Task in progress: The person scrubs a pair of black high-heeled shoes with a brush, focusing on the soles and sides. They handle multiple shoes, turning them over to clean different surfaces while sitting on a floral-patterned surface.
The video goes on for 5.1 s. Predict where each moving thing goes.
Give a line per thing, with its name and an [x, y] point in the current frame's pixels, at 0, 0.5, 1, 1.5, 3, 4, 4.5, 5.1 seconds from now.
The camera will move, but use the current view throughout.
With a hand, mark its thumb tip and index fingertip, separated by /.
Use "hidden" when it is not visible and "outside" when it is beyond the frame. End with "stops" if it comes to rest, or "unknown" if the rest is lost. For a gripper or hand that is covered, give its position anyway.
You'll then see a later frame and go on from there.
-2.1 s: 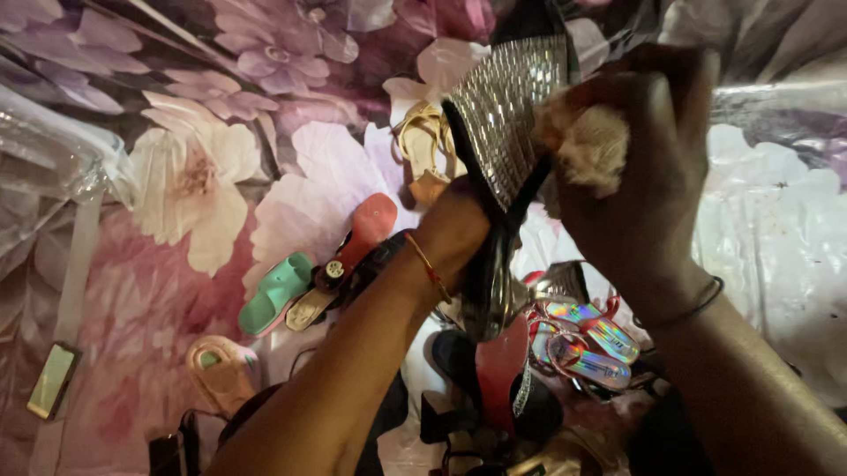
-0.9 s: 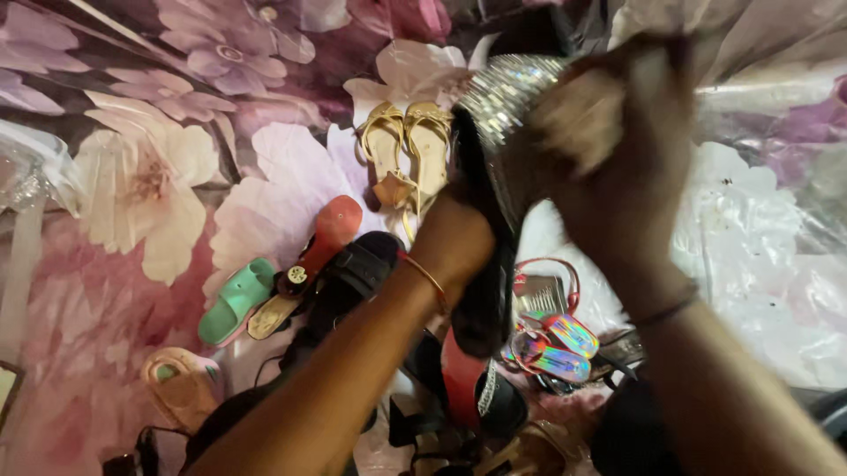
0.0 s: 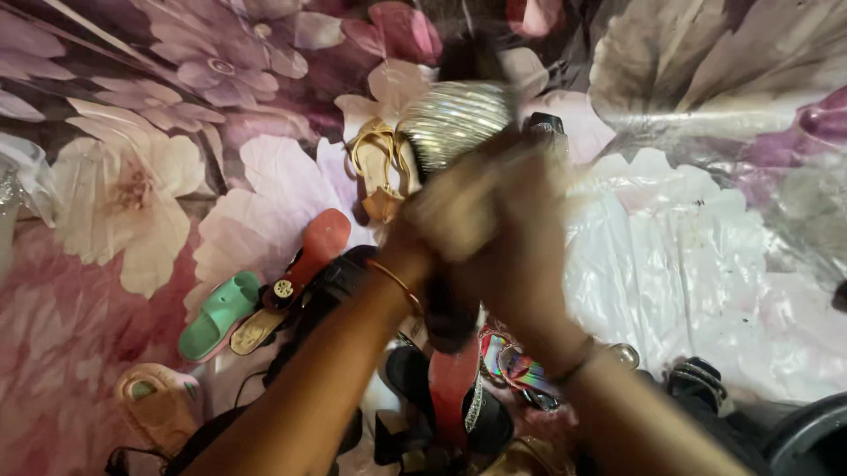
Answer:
black rhinestone high-heeled sandal with red sole: [457, 148] [534, 192] [459, 166] [423, 147] [397, 115] [304, 144] [321, 130] [396, 104]
frayed beige cleaning rag: [457, 212] [664, 73] [507, 155] [464, 136] [576, 106] [412, 173] [440, 161] [493, 154]
left hand: [464, 217]/[472, 204] [501, 230]/[512, 209] [474, 213]/[482, 211] [446, 210]/[450, 190] [446, 162]/[460, 164] [349, 122]/[374, 131] [364, 116]/[384, 128] [397, 94]/[424, 115]
right hand: [451, 174]/[474, 128] [644, 67]/[661, 46] [488, 155]/[514, 112] [424, 200]/[441, 123] [554, 136]/[550, 98] [444, 186]/[437, 138] [426, 179]/[446, 147] [456, 199]/[457, 131]

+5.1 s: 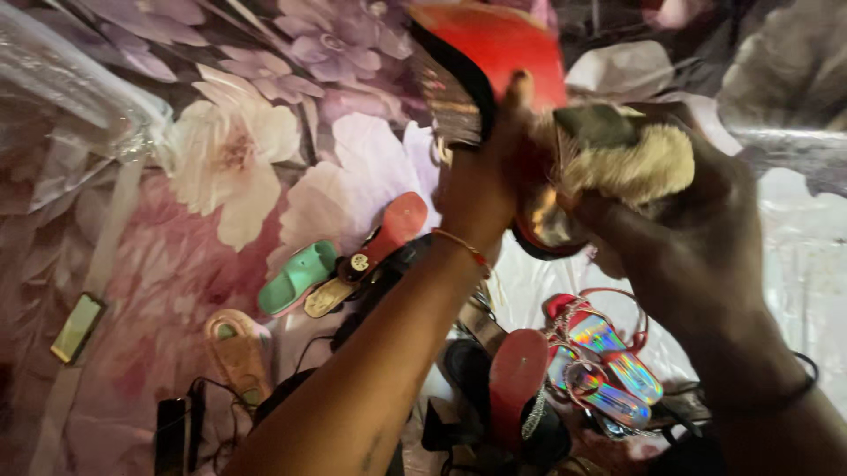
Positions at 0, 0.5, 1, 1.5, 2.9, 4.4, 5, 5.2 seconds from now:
black rhinestone high-heeled sandal with red sole: [510, 99] [540, 132] [514, 122] [534, 130] [590, 215] [535, 109] [516, 116] [557, 193]
frayed beige cleaning rag: [629, 159] [609, 141] [521, 198] [595, 179] [767, 63] [537, 179] [559, 176] [674, 108]
left hand: [515, 89]/[534, 113] [536, 139]/[568, 128] [516, 107]/[557, 134] [520, 111]/[560, 129] [576, 154]/[596, 177] [515, 75]/[599, 164] [494, 83]/[559, 112] [551, 124]/[583, 150]
right hand: [577, 200]/[591, 130] [589, 177]/[603, 132] [520, 238]/[532, 171] [580, 199]/[573, 170] [739, 85]/[736, 64] [570, 241]/[581, 186] [577, 229]/[602, 176] [686, 135]/[716, 109]

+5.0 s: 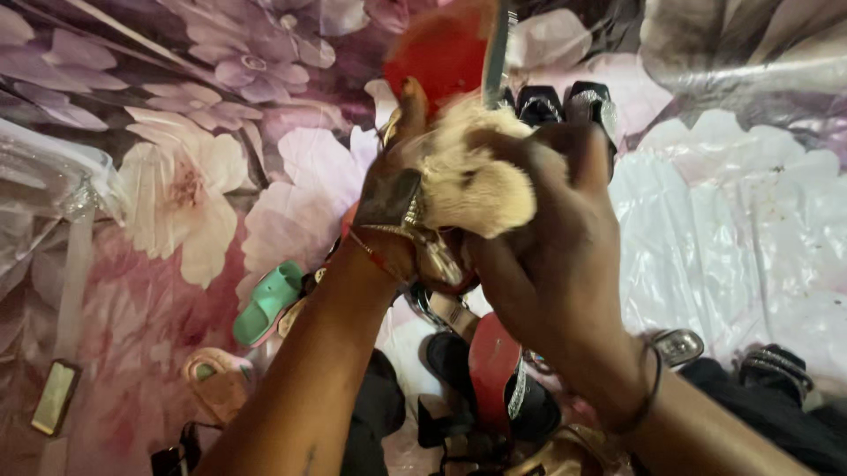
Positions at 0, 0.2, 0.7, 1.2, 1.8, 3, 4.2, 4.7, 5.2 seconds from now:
black rhinestone high-heeled sandal with red sole: [437, 116] [493, 184] [468, 195] [428, 113] [428, 113] [460, 185] [453, 174] [431, 115] [438, 111]
frayed beige cleaning rag: [474, 172] [574, 85] [494, 152] [452, 165] [451, 169] [507, 142] [522, 86] [481, 148] [491, 151]
left hand: [406, 88]/[480, 104] [469, 119]/[513, 137] [453, 98]/[511, 128] [434, 101]/[483, 126] [425, 103]/[468, 127] [431, 111]/[481, 126] [447, 117]/[503, 127] [415, 86]/[504, 117] [420, 108]/[468, 118]
right hand: [502, 221]/[514, 166] [590, 110]/[612, 80] [527, 170]/[530, 117] [460, 216]/[472, 155] [468, 224]/[480, 172] [519, 165]/[534, 140] [504, 167]/[522, 103] [456, 205]/[471, 154] [494, 203]/[511, 148]

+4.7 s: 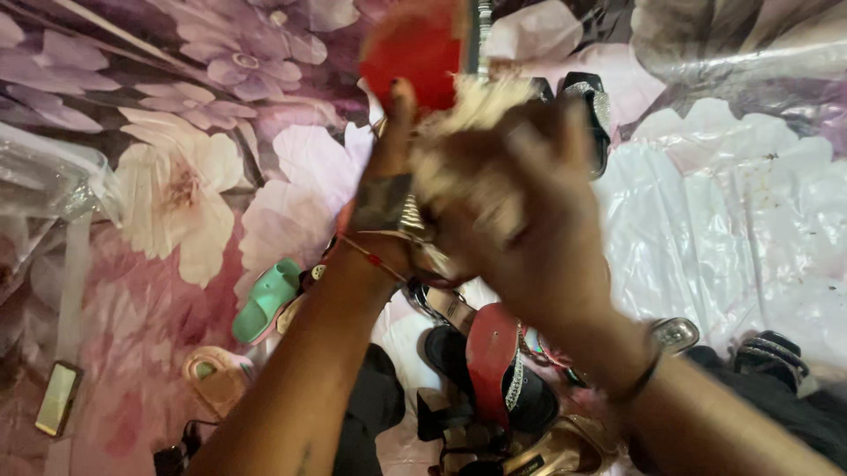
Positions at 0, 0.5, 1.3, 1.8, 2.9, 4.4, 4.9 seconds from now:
black rhinestone high-heeled sandal with red sole: [423, 112] [431, 107] [476, 199] [440, 132] [442, 139] [561, 220] [533, 222]
frayed beige cleaning rag: [474, 145] [485, 148] [541, 115] [482, 155] [477, 142] [664, 41] [625, 47]
left hand: [406, 82]/[498, 112] [412, 105]/[462, 115] [445, 132]/[495, 140] [431, 113]/[485, 123] [420, 102]/[474, 113] [496, 181]/[540, 147] [498, 155]/[525, 158]
right hand: [449, 205]/[464, 152] [489, 201]/[505, 145] [550, 138]/[584, 88] [492, 181]/[510, 136] [477, 203]/[486, 164] [669, 21]/outside [643, 49]/[674, 11]

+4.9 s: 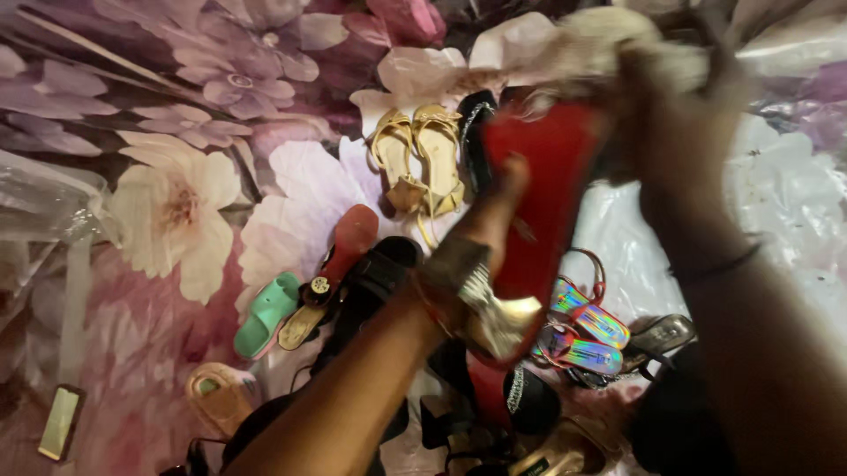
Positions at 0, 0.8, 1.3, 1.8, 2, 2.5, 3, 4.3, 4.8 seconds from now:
black rhinestone high-heeled sandal with red sole: [529, 227] [598, 231] [547, 240] [505, 239] [504, 231] [507, 231] [498, 221] [516, 196] [507, 209]
frayed beige cleaning rag: [611, 53] [689, 48] [612, 65] [551, 101] [548, 105] [562, 90] [551, 98] [571, 109] [565, 126]
left hand: [492, 163]/[520, 164] [605, 229]/[578, 156] [554, 221]/[551, 179] [491, 153]/[503, 152] [482, 151]/[510, 144] [475, 143]/[509, 154] [473, 143]/[498, 149] [502, 156]/[494, 105] [484, 135]/[497, 120]
right hand: [630, 55]/[658, 16] [725, 18]/[731, 10] [613, 70]/[625, 56] [540, 121]/[541, 91] [541, 141]/[557, 133] [572, 116]/[582, 87] [545, 137]/[553, 100] [572, 106]/[590, 90] [555, 111]/[569, 74]

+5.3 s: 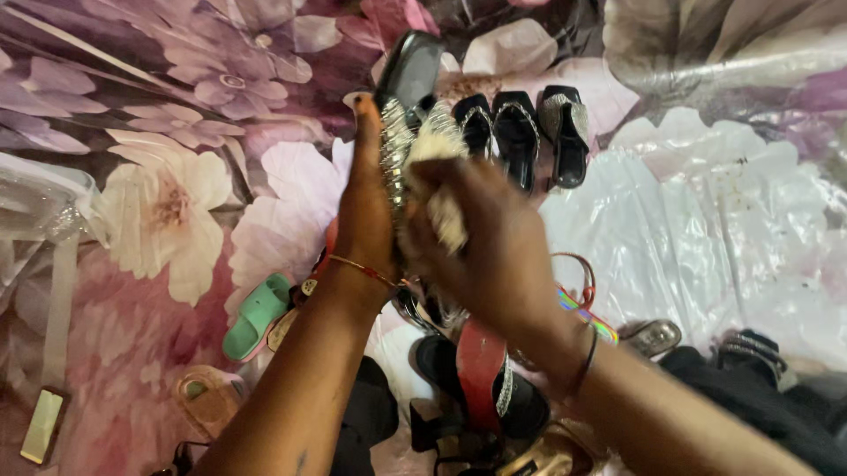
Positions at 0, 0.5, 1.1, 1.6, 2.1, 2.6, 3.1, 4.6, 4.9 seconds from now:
black rhinestone high-heeled sandal with red sole: [404, 152] [444, 164] [477, 185] [530, 193] [525, 204] [530, 201] [500, 201] [487, 189] [466, 176]
frayed beige cleaning rag: [439, 178] [477, 188] [528, 135] [615, 93] [614, 73] [620, 101] [568, 93] [553, 79] [497, 143]
left hand: [369, 129]/[444, 133] [421, 108]/[425, 71] [450, 123]/[481, 119] [519, 148]/[526, 131] [513, 161]/[524, 154] [518, 164]/[523, 132] [475, 133]/[502, 136] [452, 121]/[469, 117] [433, 116]/[459, 116]
right hand: [429, 220]/[438, 167] [466, 196]/[469, 170] [511, 127]/[521, 120] [595, 48]/[625, 39] [600, 51]/[621, 29] [602, 32]/[618, 31] [543, 119]/[569, 91] [556, 83]/[578, 23] [499, 167]/[524, 121]

